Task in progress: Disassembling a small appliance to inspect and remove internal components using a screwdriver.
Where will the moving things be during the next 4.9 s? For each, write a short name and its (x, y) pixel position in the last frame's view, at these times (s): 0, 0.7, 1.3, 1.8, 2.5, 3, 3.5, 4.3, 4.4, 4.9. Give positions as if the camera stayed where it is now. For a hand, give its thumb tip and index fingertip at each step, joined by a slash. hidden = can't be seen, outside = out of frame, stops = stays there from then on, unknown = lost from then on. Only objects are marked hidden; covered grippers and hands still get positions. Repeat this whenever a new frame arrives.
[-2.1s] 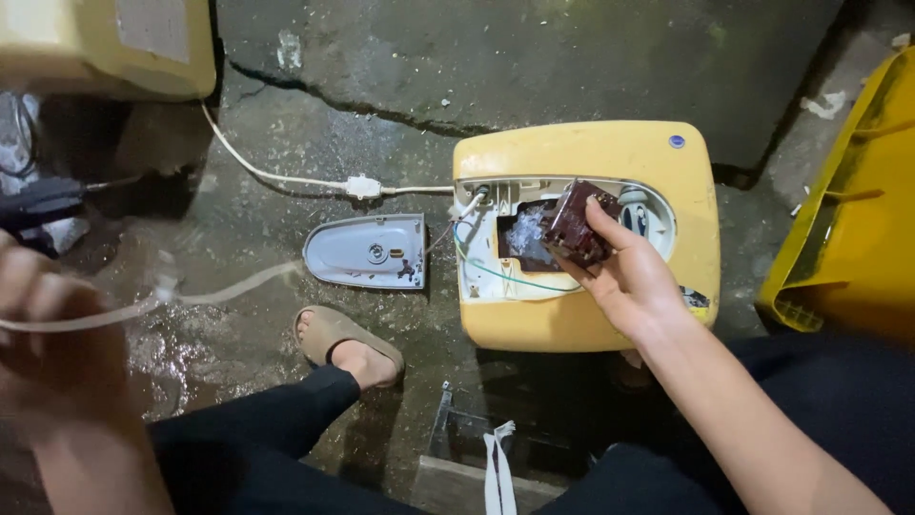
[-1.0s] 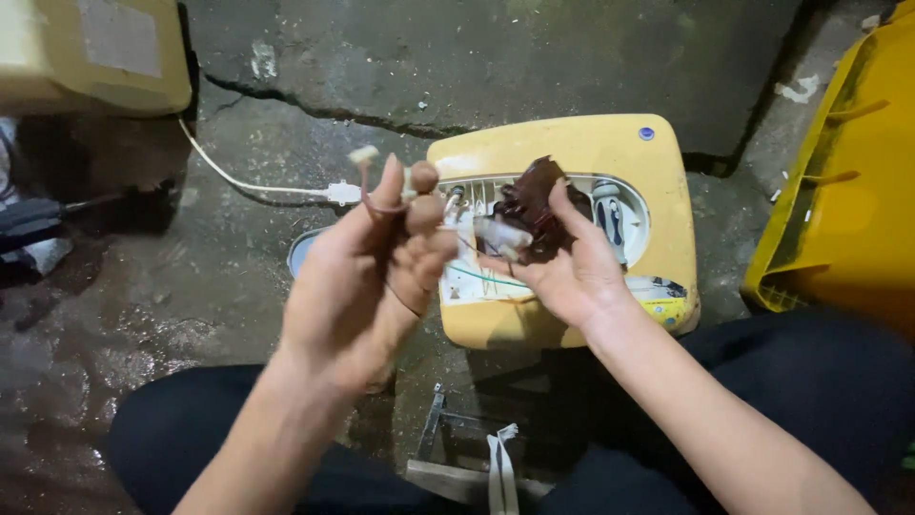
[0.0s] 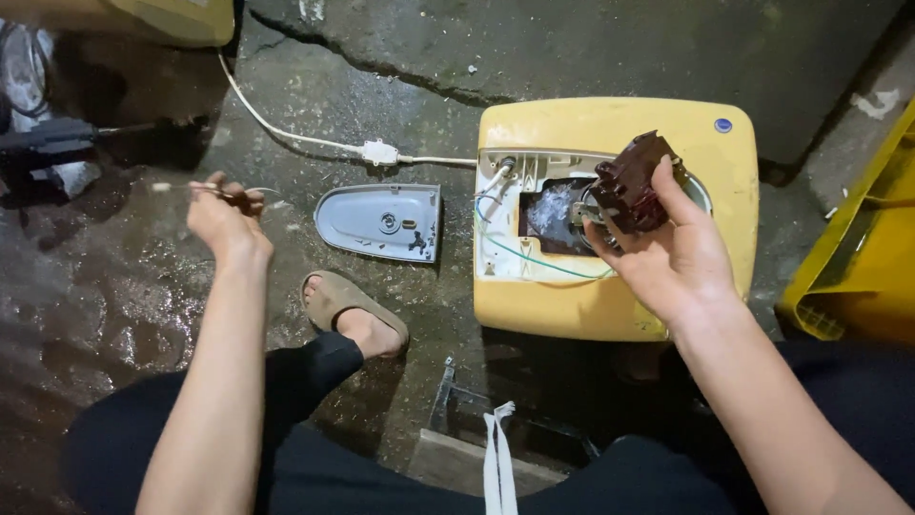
thin wire with white connectors: (243, 195) (305, 201) (425, 272) (444, 276) (444, 276) (441, 275) (403, 210) (401, 238) stops
dark red thermostat block: (636, 183) (635, 187) (601, 195) (515, 205) (379, 231) stops
left hand: (197, 188)/(218, 174) (283, 198)/(308, 190) (403, 216)/(398, 222) (501, 223)/(513, 192) (372, 235)/(366, 227) (445, 301)/(445, 296) (390, 227)/(387, 231) (507, 165)/(511, 137) (546, 193)/(556, 182) (561, 224)/(561, 207)
right hand: (666, 168)/(637, 164) (662, 175)/(638, 174) (626, 186)/(600, 180) (538, 222)/(517, 197) (581, 203)/(579, 199) (592, 209)/(575, 213) (722, 168)/(701, 168) (647, 239)/(676, 224) (650, 233)/(672, 221) (679, 224)/(690, 205)

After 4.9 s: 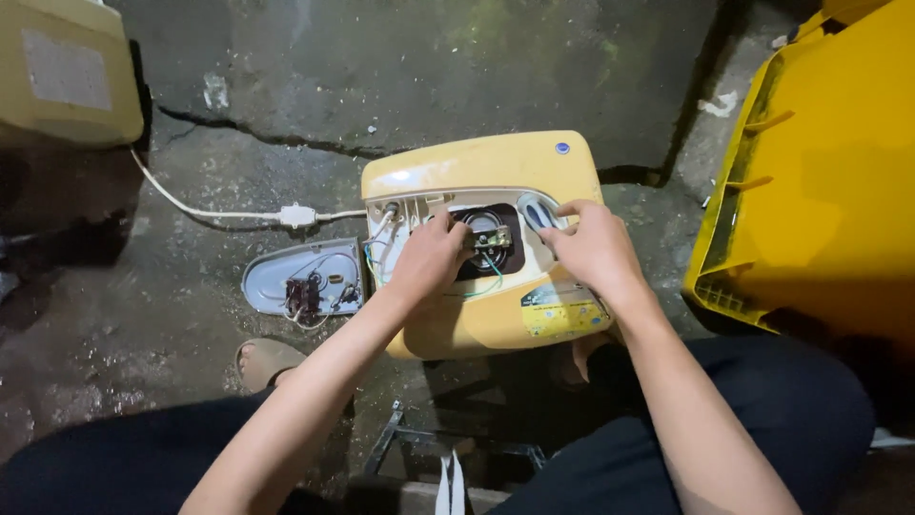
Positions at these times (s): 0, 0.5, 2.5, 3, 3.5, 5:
gray and blue handled screwdriver: (543, 225) (553, 213) (550, 186) (545, 180) (534, 206) (564, 217)
left hand: (467, 251)/(463, 236) (467, 338)/(464, 281) unknown
right hand: (550, 235)/(562, 216) (557, 211)/(558, 196) (544, 173)/(557, 165) (543, 171)/(549, 163) (540, 197)/(529, 189) (575, 166)/(563, 185)

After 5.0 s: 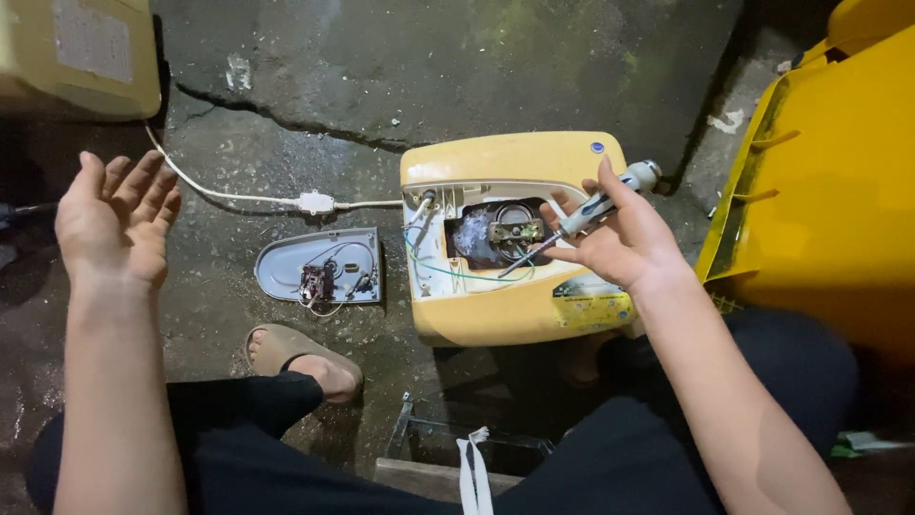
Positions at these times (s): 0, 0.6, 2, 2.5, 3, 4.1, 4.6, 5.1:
gray and blue handled screwdriver: (593, 210) (596, 206) (589, 208) (582, 201) (574, 198) (553, 205) (612, 253) (653, 287)
left hand: (81, 162)/(118, 156) (297, 177)/(303, 186) (399, 283)/(407, 232) (404, 281)/(409, 237) (408, 278)/(409, 233) (269, 335)/(264, 330) (290, 329)/(283, 329) (288, 316)/(285, 317)
right hand: (607, 163)/(591, 182) (632, 158)/(594, 184) (600, 165)/(595, 180) (590, 162)/(594, 173) (578, 162)/(586, 177) (556, 191)/(553, 204) unknown

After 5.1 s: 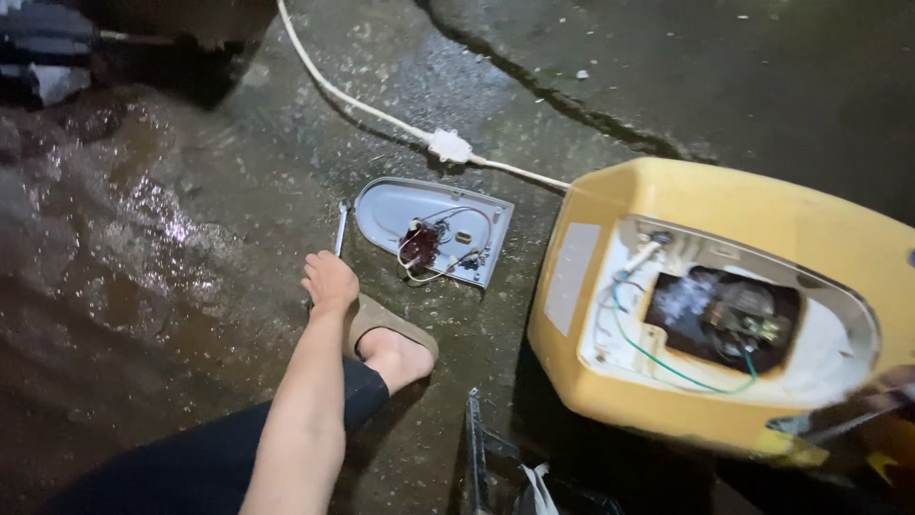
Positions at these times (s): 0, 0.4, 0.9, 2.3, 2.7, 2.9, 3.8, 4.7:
gray and blue handled screwdriver: (865, 416) (844, 352) (895, 394) outside stops
small metal wrench: (340, 233) (382, 213) (659, 310) hidden hidden hidden (644, 281) hidden
left hand: (338, 265)/(333, 264) (359, 236)/(361, 247) (629, 311)/(631, 287) (673, 311)/(667, 307) (678, 299)/(658, 291) (681, 290)/(658, 284) (650, 284)/(634, 280) (660, 276)/(649, 268)
right hand: (859, 336)/(851, 355) (780, 348)/(819, 352) (766, 351)/(797, 320) (803, 334)/(800, 300) (887, 356)/(869, 317) (894, 342)/(874, 309) outside/(901, 309) (885, 339)/(862, 306)

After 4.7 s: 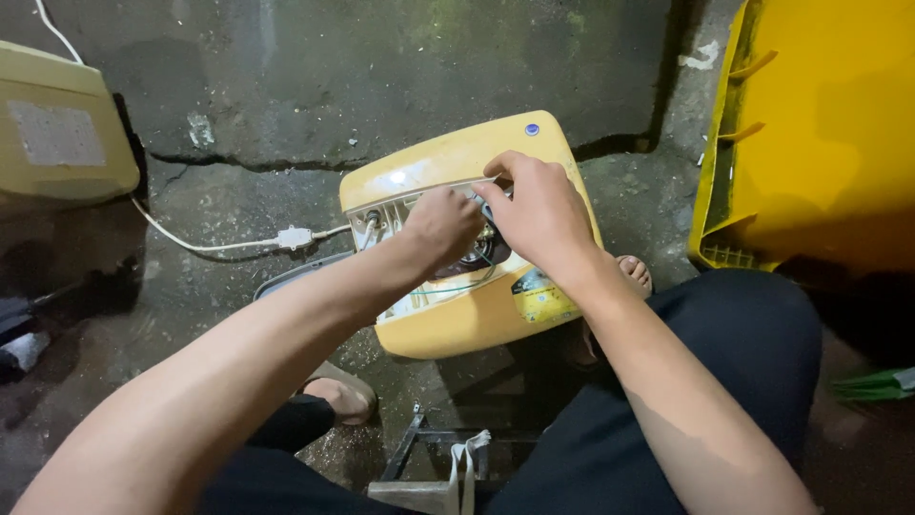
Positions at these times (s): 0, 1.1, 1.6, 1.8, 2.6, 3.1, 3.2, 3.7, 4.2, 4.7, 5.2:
left hand: (459, 226)/(455, 224) (444, 210)/(435, 222) (457, 223)/(449, 230) (460, 225)/(455, 228) (446, 218)/(436, 226) (468, 230)/(461, 235) (469, 229)/(465, 232) (462, 219)/(442, 221) (474, 231)/(465, 240) (489, 228)/(463, 223) (474, 225)/(467, 229)
right hand: (488, 189)/(493, 176) (501, 179)/(504, 171) (497, 179)/(498, 174) (498, 178)/(500, 171) (494, 181)/(499, 172) (498, 178)/(500, 174) (496, 176)/(498, 172) (494, 182)/(500, 171) (477, 181)/(485, 173) (486, 183)/(495, 173) (519, 246)/(545, 225)

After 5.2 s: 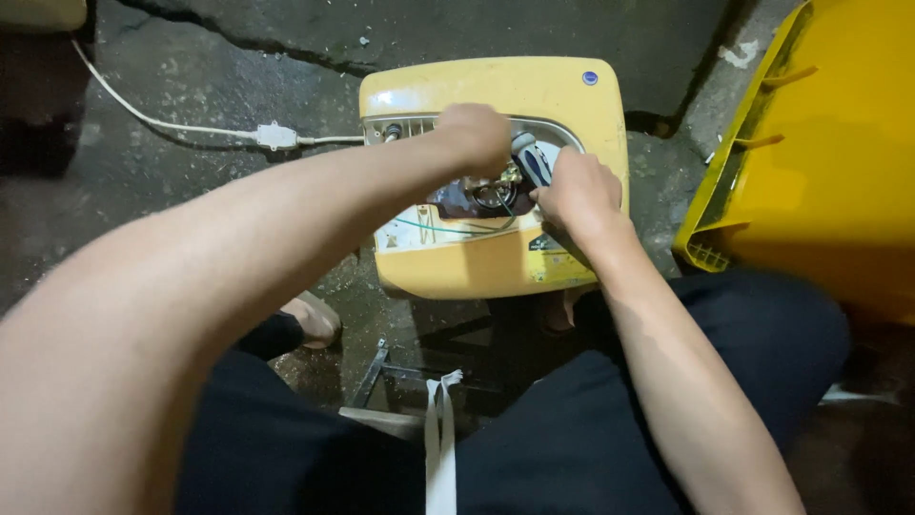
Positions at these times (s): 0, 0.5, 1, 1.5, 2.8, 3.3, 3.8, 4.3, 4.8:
left hand: (491, 169)/(482, 172) (457, 151)/(449, 148) (461, 152)/(448, 155) (468, 170)/(468, 164) (473, 147)/(453, 140) (477, 173)/(465, 170) (469, 149)/(458, 156) (484, 164)/(477, 163) (478, 152)/(470, 155)
right hand: (537, 198)/(566, 183) (563, 176)/(574, 168) (550, 173)/(570, 153) (558, 154)/(575, 132) (535, 144)/(555, 118) (557, 128)/(562, 104) (556, 122)/(565, 106) (551, 118)/(559, 101) (554, 115)/(564, 99)

